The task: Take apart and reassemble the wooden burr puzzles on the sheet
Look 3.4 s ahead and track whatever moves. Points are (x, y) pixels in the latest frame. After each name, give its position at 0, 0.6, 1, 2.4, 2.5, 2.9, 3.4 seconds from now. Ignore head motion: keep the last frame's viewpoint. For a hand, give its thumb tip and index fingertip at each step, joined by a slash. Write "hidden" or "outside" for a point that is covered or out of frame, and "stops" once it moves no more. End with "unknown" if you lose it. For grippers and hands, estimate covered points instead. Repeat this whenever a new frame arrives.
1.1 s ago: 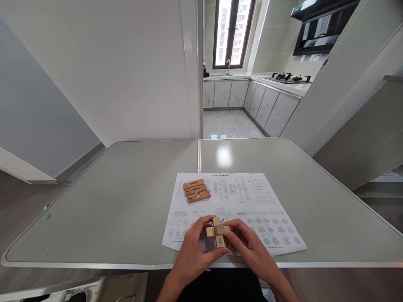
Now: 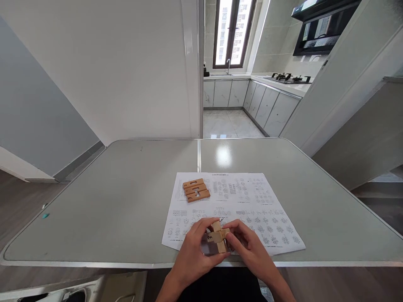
light wooden burr puzzle: (219, 237) (216, 232) (216, 233) (219, 239) (217, 235) (210, 227) (210, 227)
light notched wooden puzzle piece: hidden hidden hidden (232, 229) (233, 224) (225, 222) (223, 225)
left hand: (227, 255)/(221, 222) (223, 241)/(215, 222) (225, 244)/(216, 219) (227, 254)/(221, 222) (225, 250)/(216, 218) (216, 235)/(206, 212) (217, 234)/(207, 211)
right hand: (227, 232)/(222, 233) (226, 236)/(220, 229) (224, 239)/(222, 237) (234, 232)/(227, 217) (235, 227)/(229, 213) (222, 231)/(227, 209) (222, 234)/(220, 214)

